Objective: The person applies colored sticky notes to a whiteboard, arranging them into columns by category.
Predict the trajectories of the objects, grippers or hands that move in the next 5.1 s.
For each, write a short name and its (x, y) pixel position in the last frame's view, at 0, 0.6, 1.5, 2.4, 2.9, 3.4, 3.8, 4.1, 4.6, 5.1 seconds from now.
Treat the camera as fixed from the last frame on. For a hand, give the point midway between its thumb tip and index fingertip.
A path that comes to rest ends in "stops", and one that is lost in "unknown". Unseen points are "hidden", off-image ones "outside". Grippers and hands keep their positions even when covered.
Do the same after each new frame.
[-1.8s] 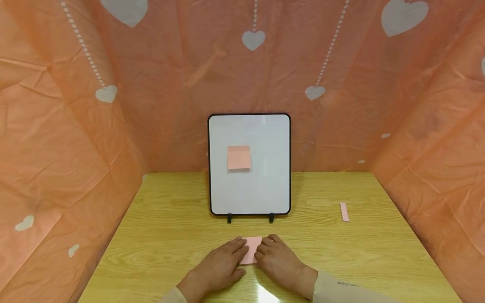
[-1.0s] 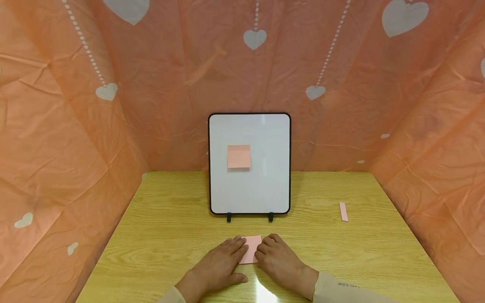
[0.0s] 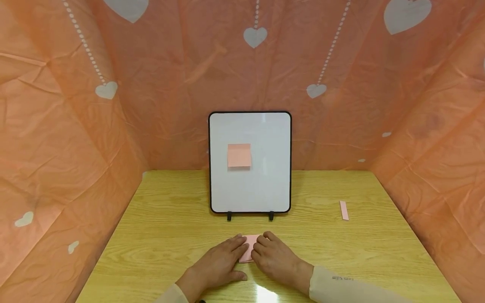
square pink sticky note: (250, 247) (250, 246) (248, 244) (247, 242) (247, 241) (246, 240) (246, 241) (246, 238) (247, 236) (248, 233)
left hand: (245, 260) (245, 260) (245, 260) (237, 263) (238, 273) stops
right hand: (254, 257) (252, 256) (250, 254) (253, 248) (252, 245) (251, 244) (251, 247) (252, 241) (254, 233) (256, 229)

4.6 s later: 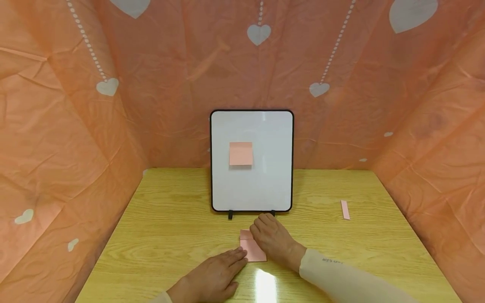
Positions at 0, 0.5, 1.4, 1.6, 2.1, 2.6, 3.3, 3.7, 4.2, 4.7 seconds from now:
square pink sticky note: (249, 235) (249, 231) (255, 204) (255, 198) (250, 187) (244, 182) (241, 181) stops
right hand: (256, 232) (257, 228) (261, 211) (260, 204) (254, 194) (247, 189) (243, 188) stops

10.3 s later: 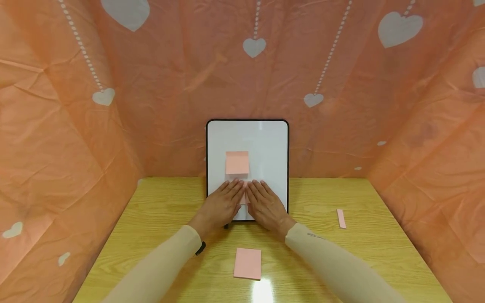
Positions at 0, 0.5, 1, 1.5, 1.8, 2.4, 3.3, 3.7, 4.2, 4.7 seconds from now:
left hand: (239, 198) (226, 200) (226, 201) (235, 198) (231, 200) (229, 200) (227, 204) (232, 215) (242, 249) (251, 275)
right hand: (245, 196) (238, 196) (244, 194) (244, 195) (244, 195) (242, 197) (249, 198) (264, 201) (299, 206) (331, 216)

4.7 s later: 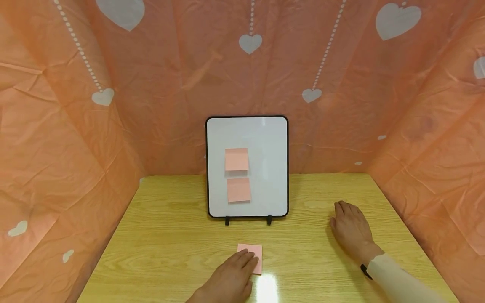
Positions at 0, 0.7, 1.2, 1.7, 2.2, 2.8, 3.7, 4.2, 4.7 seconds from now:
square pink sticky note pad: (250, 258) (246, 256) (240, 254) stops
narrow pink sticky strip pad: (341, 213) (342, 213) (330, 219) (303, 228) (281, 240) (271, 250) (271, 252) (270, 251) (271, 243)
left hand: (251, 270) (248, 273) (241, 270) unknown
right hand: (331, 212) (338, 224) (326, 231) (302, 241) (282, 253) (273, 263) (271, 264) (271, 258) (270, 257)

